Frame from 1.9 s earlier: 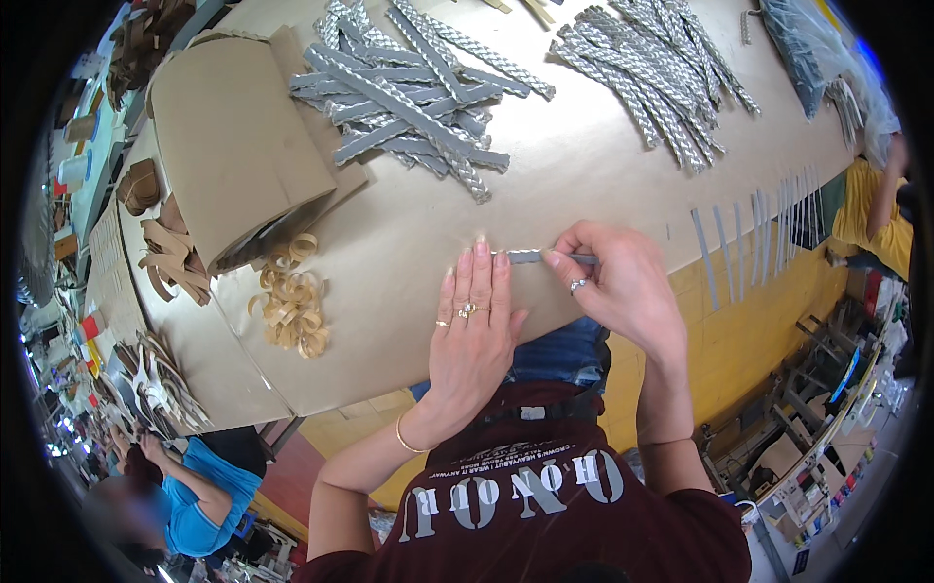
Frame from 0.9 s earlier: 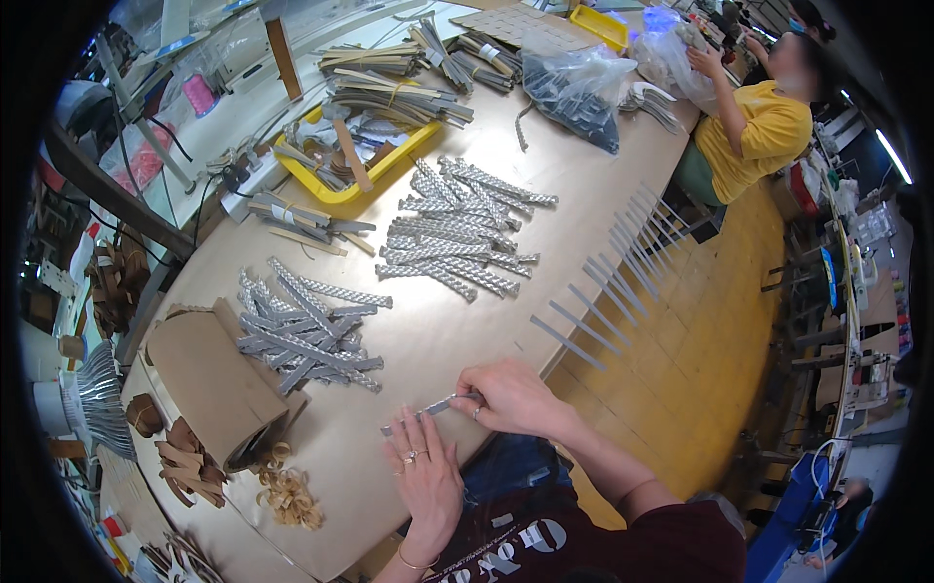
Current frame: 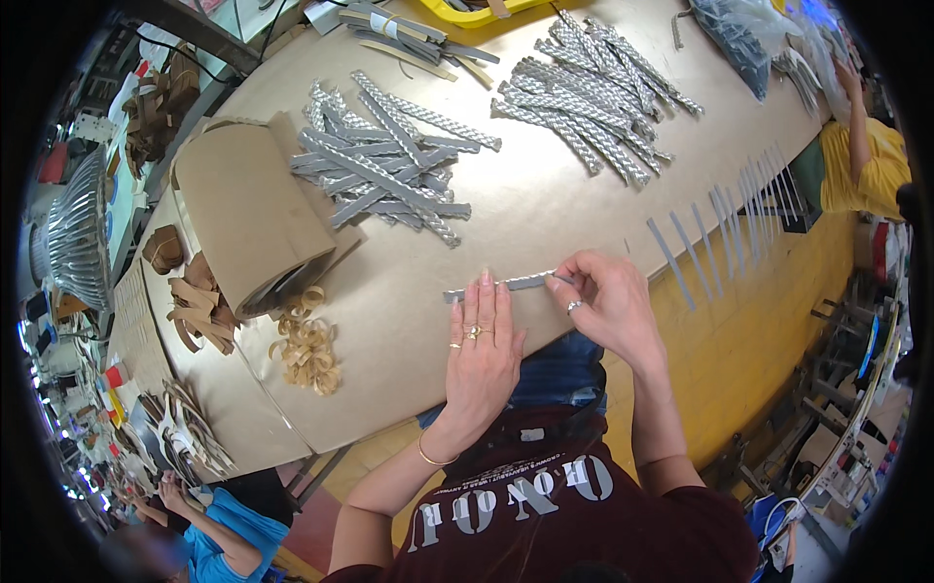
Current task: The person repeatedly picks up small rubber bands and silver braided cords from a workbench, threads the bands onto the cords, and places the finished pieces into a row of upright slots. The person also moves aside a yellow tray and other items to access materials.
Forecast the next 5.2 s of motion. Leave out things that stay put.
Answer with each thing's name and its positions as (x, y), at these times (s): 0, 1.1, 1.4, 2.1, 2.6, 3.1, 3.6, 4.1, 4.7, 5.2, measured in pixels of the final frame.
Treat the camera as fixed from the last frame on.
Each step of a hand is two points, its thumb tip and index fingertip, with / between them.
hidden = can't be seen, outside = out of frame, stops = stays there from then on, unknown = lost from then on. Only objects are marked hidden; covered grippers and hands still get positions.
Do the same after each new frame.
silver braided cord: (505, 281) (504, 283) (504, 282) (505, 281) (490, 289) (411, 125) (404, 111) stops
flat gray strip: (505, 287) (503, 288) (503, 287) (504, 285) (489, 290) (413, 127) hidden hidden hidden hidden
flat gray strip: (671, 262) (671, 262) (671, 262) (671, 262) (671, 262) (671, 262) (671, 260) (643, 281) (513, 331) (537, 299)
left hand: (516, 333)/(498, 285) (534, 326)/(530, 281) (546, 322)/(545, 278) (530, 343)/(512, 287) (494, 343)/(462, 299) (477, 341)/(457, 309) (477, 341)/(472, 309) (479, 343)/(475, 312) (468, 337)/(474, 328) (480, 318)/(486, 304)
right hand: (558, 284)/(568, 283) (567, 275)/(575, 279) (570, 276)/(581, 274) (586, 312)/(568, 271) (525, 298)/(537, 280) (436, 198)/(455, 159) (654, 248)/(667, 245) (620, 270)/(630, 274) (527, 338)/(538, 315) (520, 291)/(524, 282)

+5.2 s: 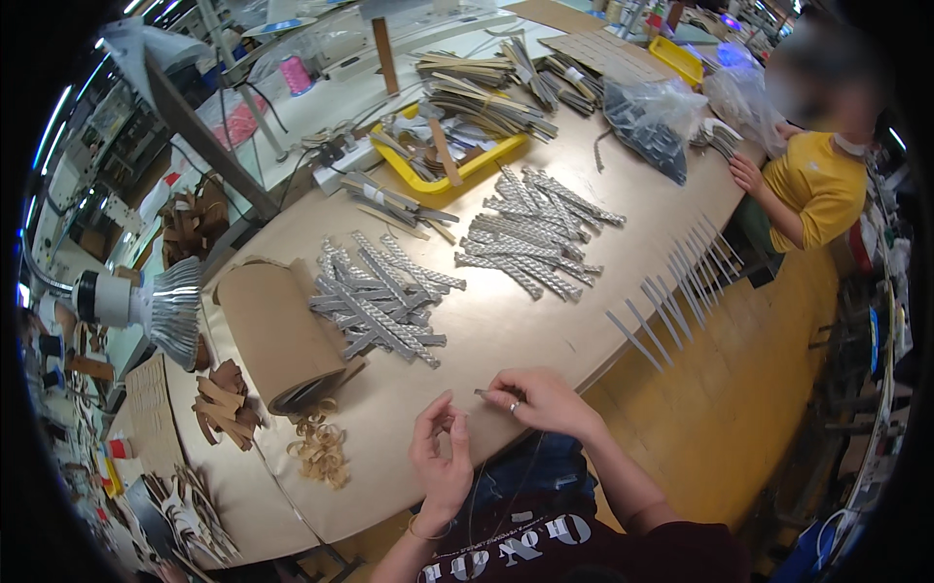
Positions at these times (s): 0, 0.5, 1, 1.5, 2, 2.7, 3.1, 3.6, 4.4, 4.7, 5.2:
flat gray strip: (504, 399) (524, 356) (524, 354) (518, 347) (507, 343) (495, 343) (500, 351) (552, 261) (542, 365) (554, 358) (517, 385)
silver braided cord: hidden hidden hidden hidden hidden hidden hidden (520, 259) (505, 372) (511, 381) (507, 386)
left hand: (459, 417)/(463, 407) outside outside/(549, 577) (514, 441)/(503, 402) (511, 443)/(499, 402) (493, 443)/(484, 402) (505, 440)/(496, 400) (521, 437)/(511, 397) (509, 450)/(496, 415) (520, 434)/(496, 392) (521, 437)/(487, 397)
right hand: (492, 397)/(496, 391) (513, 345)/(512, 353) (511, 343)/(510, 351) (500, 342)/(499, 347) (490, 336)/(489, 341) (476, 336)/(474, 338) (483, 343)/(480, 345) (516, 253)/(529, 246) (521, 360)/(529, 349) (526, 366)/(537, 353) (501, 385)/(512, 389)

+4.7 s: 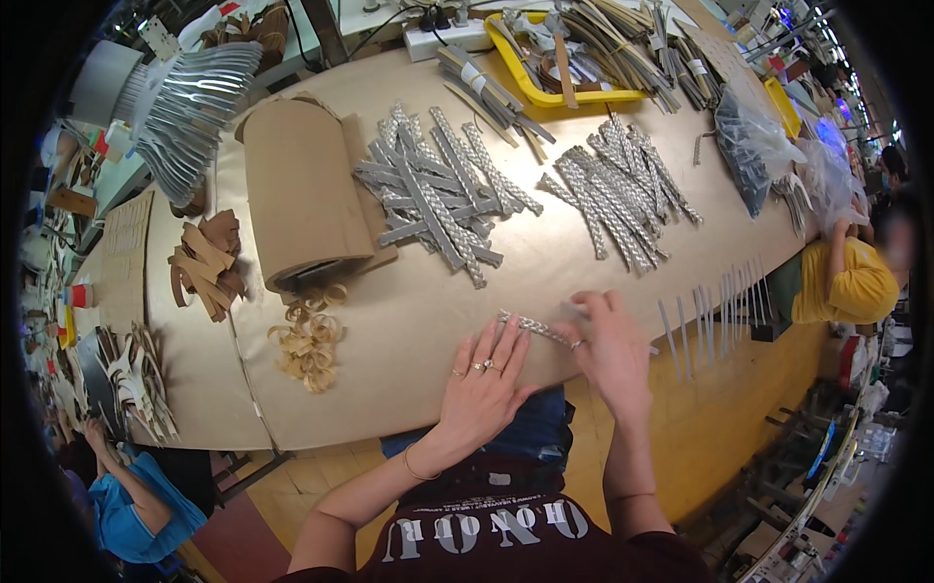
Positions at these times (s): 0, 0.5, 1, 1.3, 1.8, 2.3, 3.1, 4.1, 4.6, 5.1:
flat gray strip: (606, 325) (562, 339) (550, 335) (549, 334) (550, 332) (544, 340) (542, 338) (536, 342) (516, 336) (484, 337)
silver braided cord: (543, 329) (539, 333) (544, 331) (543, 330) (545, 329) (542, 335) (542, 333) (535, 336) (517, 331) (485, 332)
left hand: (528, 387)/(522, 335) (528, 390)/(513, 337) (514, 381)/(490, 330) unknown
right hand: (568, 321)/(582, 312) (537, 332)/(544, 339) (515, 326)/(525, 335) (515, 327)/(526, 336) (510, 326)/(521, 335) (540, 333)/(552, 341) (534, 331)/(547, 343) (561, 346)/(568, 357) (540, 340)/(545, 347) (535, 341)/(548, 350)

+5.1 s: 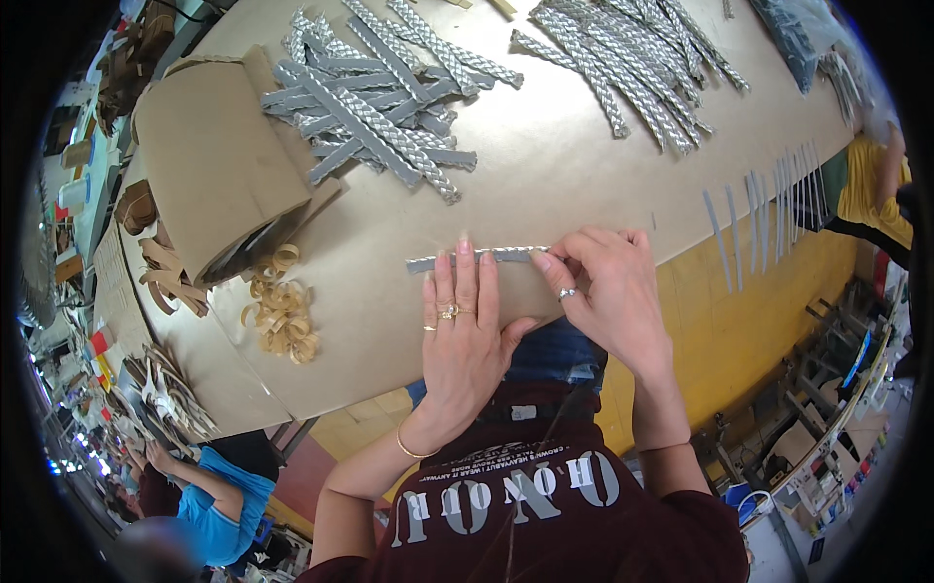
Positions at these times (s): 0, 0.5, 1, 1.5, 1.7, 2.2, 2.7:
flat gray strip: (479, 258) (478, 259) (478, 259) (478, 259) (480, 259) (485, 252) (447, 138)
silver braided cord: (479, 251) (478, 252) (478, 252) (478, 252) (480, 251) (484, 244) (446, 133)
left hand: (529, 318)/(483, 253) (538, 320)/(509, 255) (538, 319)/(513, 257) unknown
right hand: (544, 257)/(563, 266) (543, 257)/(564, 267) (557, 261)/(574, 261) (548, 254)/(571, 252) (555, 249)/(573, 247) (558, 253)/(570, 240) (531, 179)/(543, 159)

